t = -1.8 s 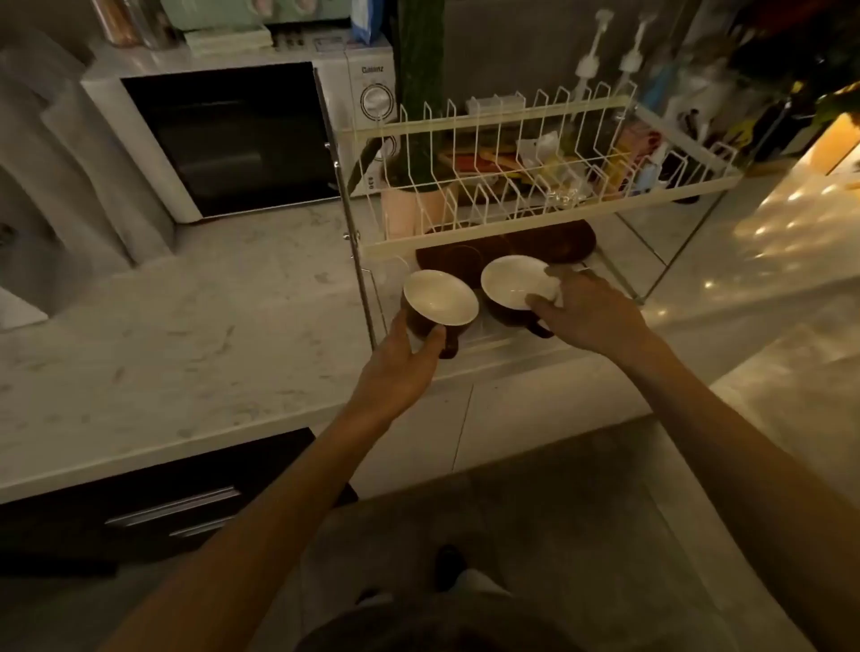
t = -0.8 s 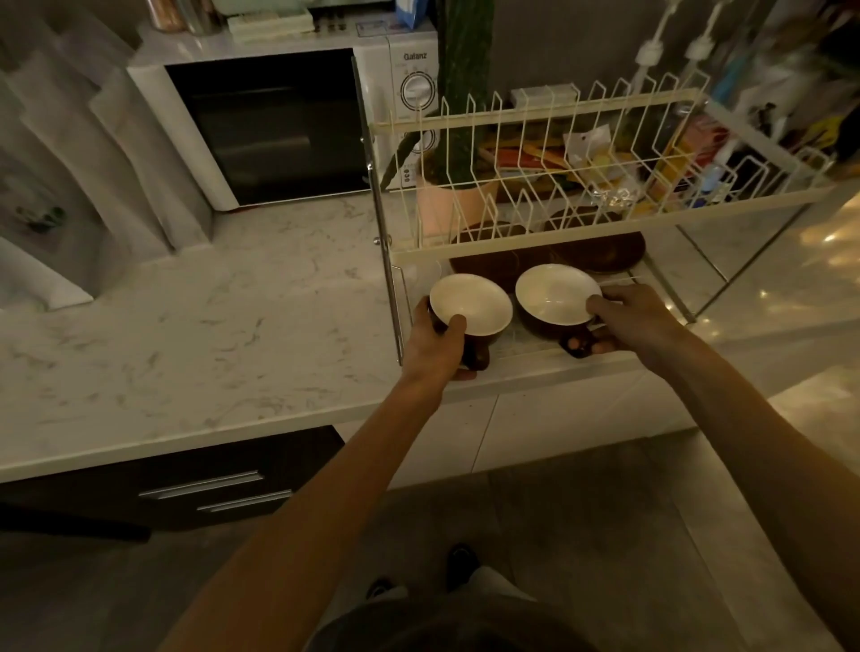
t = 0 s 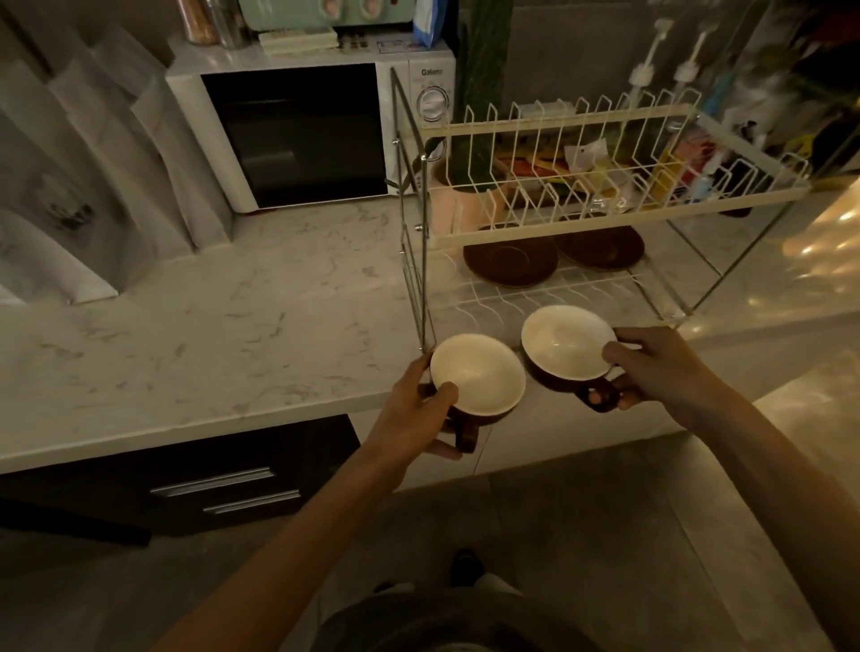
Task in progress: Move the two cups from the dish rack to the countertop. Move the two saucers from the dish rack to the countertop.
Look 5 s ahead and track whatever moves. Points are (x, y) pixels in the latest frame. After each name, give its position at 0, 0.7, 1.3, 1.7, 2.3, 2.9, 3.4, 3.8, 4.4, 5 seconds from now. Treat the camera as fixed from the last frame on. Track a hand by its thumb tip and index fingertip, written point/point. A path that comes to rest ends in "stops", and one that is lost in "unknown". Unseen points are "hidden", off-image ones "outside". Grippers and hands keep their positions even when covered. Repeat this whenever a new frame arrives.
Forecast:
brown cup with white inside: (477, 380) (315, 396) (227, 357) (175, 347) (124, 343) (116, 347) stops
brown cup with white inside: (568, 350) (402, 380) (313, 333) (243, 306) (193, 305) stops
left hand: (455, 389)/(445, 350) (278, 410)/(262, 379) (182, 369)/(164, 348) (133, 356)/(117, 341) (89, 352)/(72, 342) (80, 355)/(69, 347) (82, 354)/(65, 346) (73, 332)/(32, 313) (278, 367)/(287, 326) (482, 384)/(489, 347)
right hand: (603, 354)/(593, 335) (437, 378)/(425, 357) (340, 333)/(339, 324) (267, 302)/(271, 298) (218, 301)/(215, 301) (215, 301)/(212, 298) (210, 297)/(220, 298) (209, 287)/(230, 267) (306, 361)/(303, 322) (501, 344)/(503, 314)

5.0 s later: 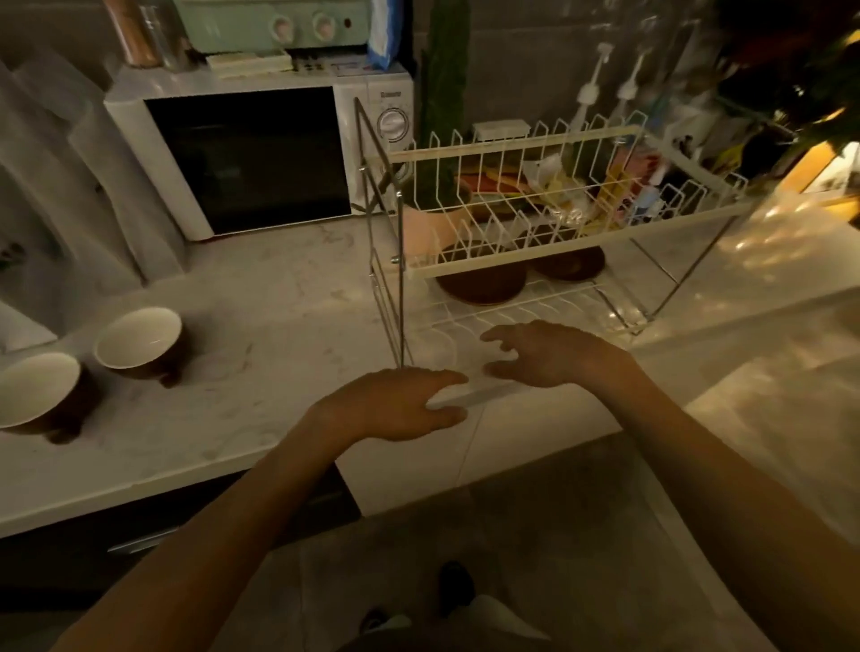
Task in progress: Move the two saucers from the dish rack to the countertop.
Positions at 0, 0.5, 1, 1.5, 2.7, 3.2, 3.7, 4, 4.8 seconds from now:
dark brown saucer: (481, 276) (473, 274) (474, 278) (476, 281) (491, 372) (420, 425) (305, 423) (272, 379) (274, 315)
left hand: (467, 411)/(470, 370) (467, 269)/(457, 276) unknown
right hand: (481, 366)/(480, 334) (518, 272)/(528, 280) unknown

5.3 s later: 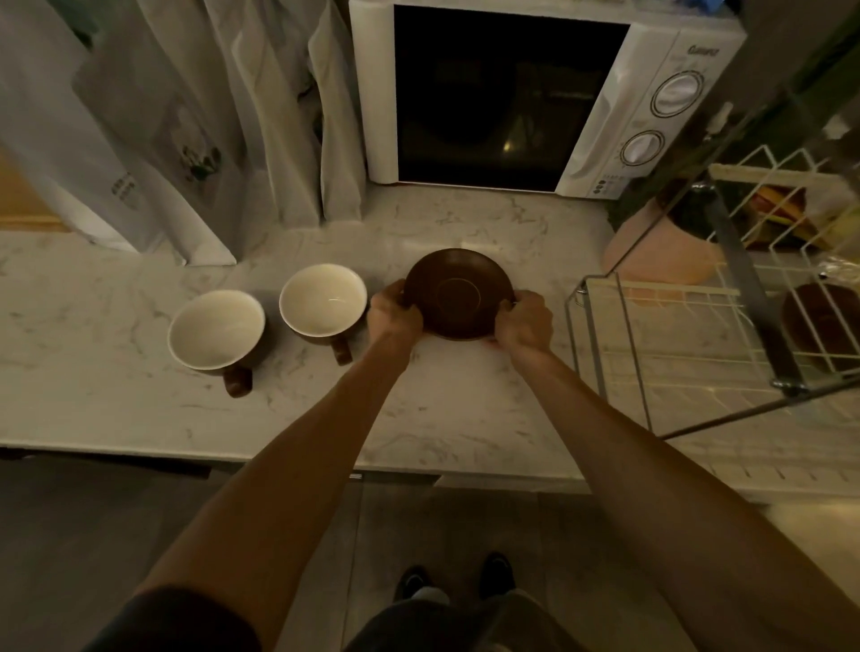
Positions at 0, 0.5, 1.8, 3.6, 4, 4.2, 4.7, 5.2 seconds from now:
dark brown saucer: (826, 327) (826, 327) (826, 327) hidden (786, 363) (790, 393) (751, 472) (592, 517)
left hand: (412, 306)/(418, 286) (420, 299)/(409, 281) (716, 599)/(716, 518) unknown
right hand: (505, 301)/(506, 296) (500, 293)/(512, 295) (710, 539)/(692, 467) unknown

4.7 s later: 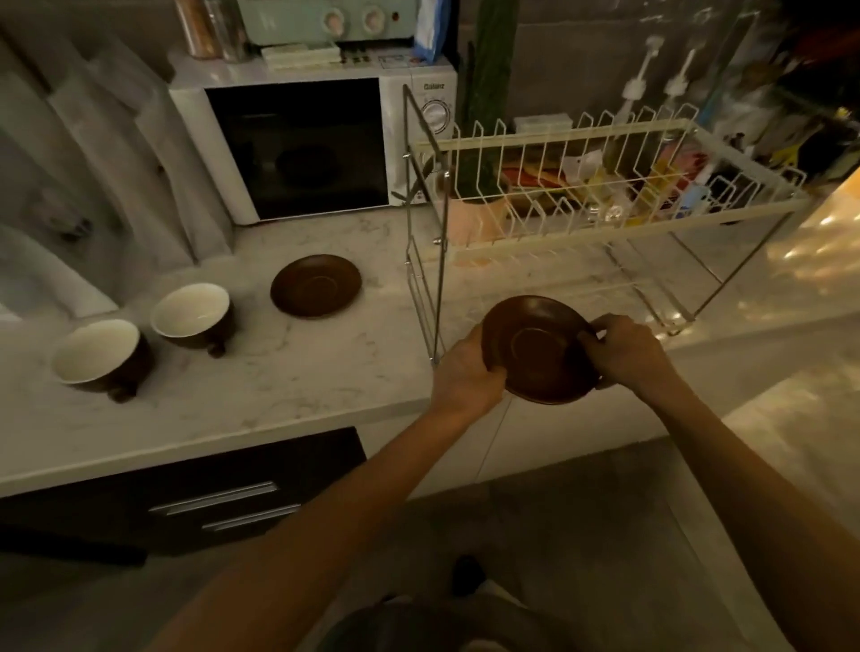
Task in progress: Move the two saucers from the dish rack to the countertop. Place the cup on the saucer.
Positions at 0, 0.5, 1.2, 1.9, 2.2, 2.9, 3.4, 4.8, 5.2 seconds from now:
brown cup with white inside: (195, 317) (195, 317) (195, 317) (195, 317) (195, 317) (195, 317) (193, 314) (307, 267) (309, 266)
dark brown saucer: (540, 350) (426, 419) (334, 376) (333, 362) stops
left hand: (511, 358)/(507, 322) (394, 433)/(390, 388) (292, 396)/(282, 358) (287, 378)/(277, 344) (255, 365)/(246, 346) (163, 327)/(168, 329) (178, 333)/(173, 322) (288, 278)/(287, 268) (292, 275)/(288, 264)
right hand: (583, 333)/(587, 334) (477, 396)/(481, 409) (376, 354)/(382, 366) (370, 340)/(376, 346) (346, 314)/(372, 321) (213, 285)/(229, 285) (226, 301)/(227, 309) (336, 262)/(342, 264) (339, 265)/(342, 267)

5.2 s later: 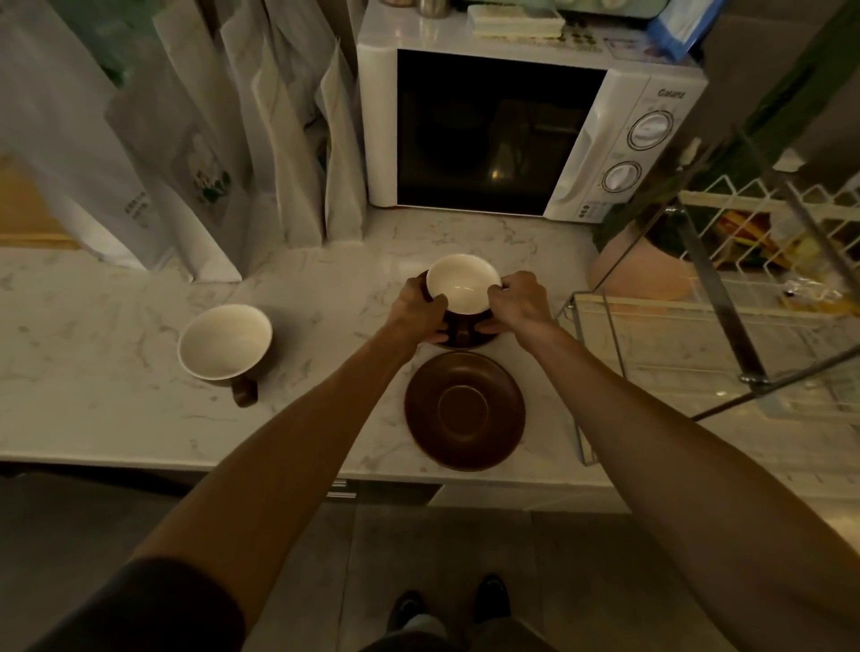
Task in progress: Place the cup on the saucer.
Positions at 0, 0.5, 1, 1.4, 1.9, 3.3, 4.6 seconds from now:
brown cup with white inside: (227, 348) (227, 348) (227, 348) (227, 348) (230, 347) (436, 383) (468, 400)
left hand: (442, 298)/(434, 279) (436, 295)/(428, 281) (349, 293)/(346, 277) (202, 341)/(199, 316) (185, 355)/(154, 334) (428, 386)/(396, 353) (455, 394)/(433, 366)
right hand: (494, 295)/(490, 294) (494, 296)/(492, 293) (447, 267)/(468, 253) (286, 317)/(296, 299) (254, 330)/(274, 314) (470, 385)/(466, 356) (502, 405)/(501, 372)

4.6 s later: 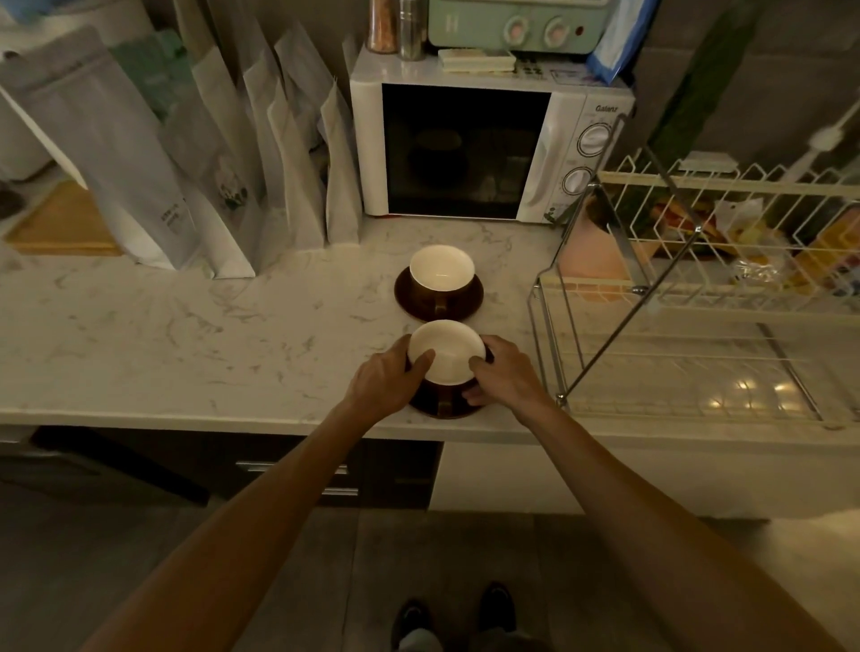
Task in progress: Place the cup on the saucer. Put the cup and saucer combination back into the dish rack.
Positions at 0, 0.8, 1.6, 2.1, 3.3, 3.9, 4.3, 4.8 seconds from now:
brown cup with white inside: (446, 359) (446, 359) (478, 430) (605, 490) (817, 377) (797, 320) (803, 318) (809, 318)
dark brown saucer: (447, 384) (446, 383) (469, 446) (579, 499) (779, 398) (775, 344) (783, 340) (791, 340)
left hand: (433, 348)/(416, 332) (415, 347)/(409, 342) (438, 415)/(434, 402) (553, 465)/(545, 448) (769, 361)/(752, 356) (746, 318)/(742, 325) (737, 336)/(733, 343) (753, 316)/(748, 321)
right hand: (474, 360)/(475, 337) (476, 339)/(473, 338) (511, 398)/(500, 389) (635, 457)/(619, 443) (837, 359)/(807, 355) (810, 315)/(807, 329) (827, 317)/(807, 323) (828, 326)/(815, 332)

